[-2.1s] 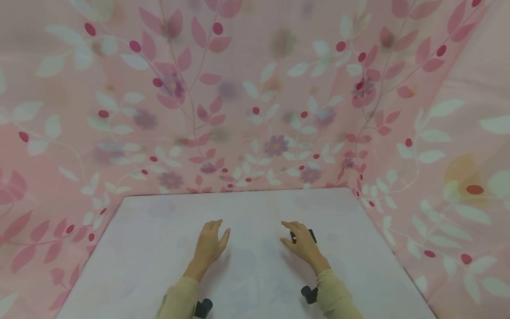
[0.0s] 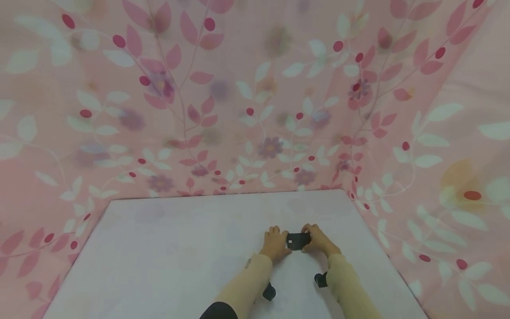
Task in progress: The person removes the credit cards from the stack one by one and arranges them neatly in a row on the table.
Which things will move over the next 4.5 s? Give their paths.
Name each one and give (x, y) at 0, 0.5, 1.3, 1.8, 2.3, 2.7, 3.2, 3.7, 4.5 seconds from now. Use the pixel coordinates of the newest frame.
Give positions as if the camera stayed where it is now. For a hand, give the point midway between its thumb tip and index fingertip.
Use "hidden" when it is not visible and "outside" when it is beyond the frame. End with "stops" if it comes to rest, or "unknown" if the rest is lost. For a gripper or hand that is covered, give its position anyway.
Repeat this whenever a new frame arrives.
black credit card: (299, 240) (298, 239) (275, 238) (236, 239) (196, 242) (165, 248) (158, 252) (158, 256) (160, 260)
left hand: (288, 244) (286, 244) (265, 240) (226, 240) (184, 246) (152, 252) (143, 257) (144, 261) (146, 263)
right hand: (302, 244) (301, 240) (280, 239) (242, 241) (203, 244) (171, 251) (163, 256) (163, 259) (164, 261)

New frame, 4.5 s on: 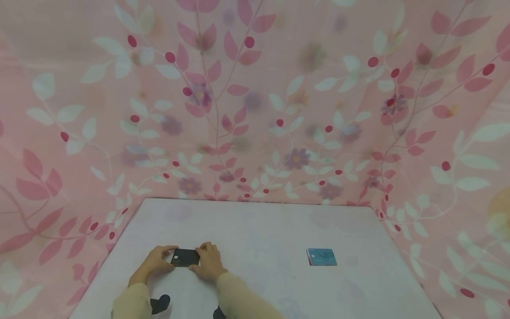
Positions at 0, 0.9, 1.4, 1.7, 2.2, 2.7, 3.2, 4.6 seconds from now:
black credit card: (186, 258) (185, 266) (183, 272) stops
left hand: (172, 260) (171, 269) (170, 275) (171, 274) (184, 264) (236, 261) (267, 258) (304, 259)
right hand: (189, 260) (187, 269) (186, 275) (188, 271) (211, 263) (252, 259) (289, 254) (326, 259)

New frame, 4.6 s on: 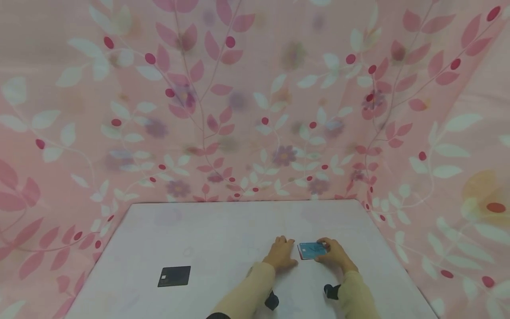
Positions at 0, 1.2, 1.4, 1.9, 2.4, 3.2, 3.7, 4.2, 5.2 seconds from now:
blue VIP credit card: (313, 250) (314, 252) (313, 252) (312, 253) (308, 257) (280, 260) (263, 266) (240, 271) (214, 272)
left hand: (295, 254) (300, 255) (300, 254) (299, 256) (299, 262) (272, 263) (254, 270) (229, 274) (201, 277)
right hand: (316, 252) (318, 253) (318, 254) (317, 255) (313, 261) (284, 264) (267, 270) (243, 274) (218, 275)

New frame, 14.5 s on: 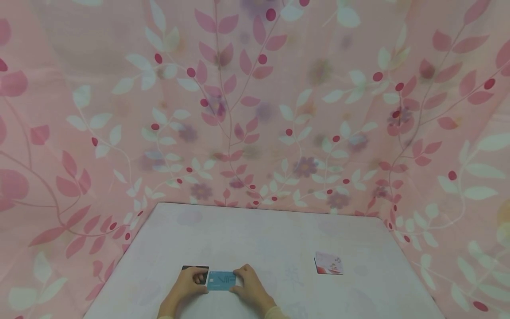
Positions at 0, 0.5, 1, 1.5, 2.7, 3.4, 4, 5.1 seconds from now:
left hand: (204, 283) (204, 280) (204, 282) (203, 280) (203, 279) (204, 279) (204, 279) (235, 270)
right hand: (229, 283) (230, 281) (230, 281) (231, 281) (230, 281) (231, 280) (231, 280) (276, 271)

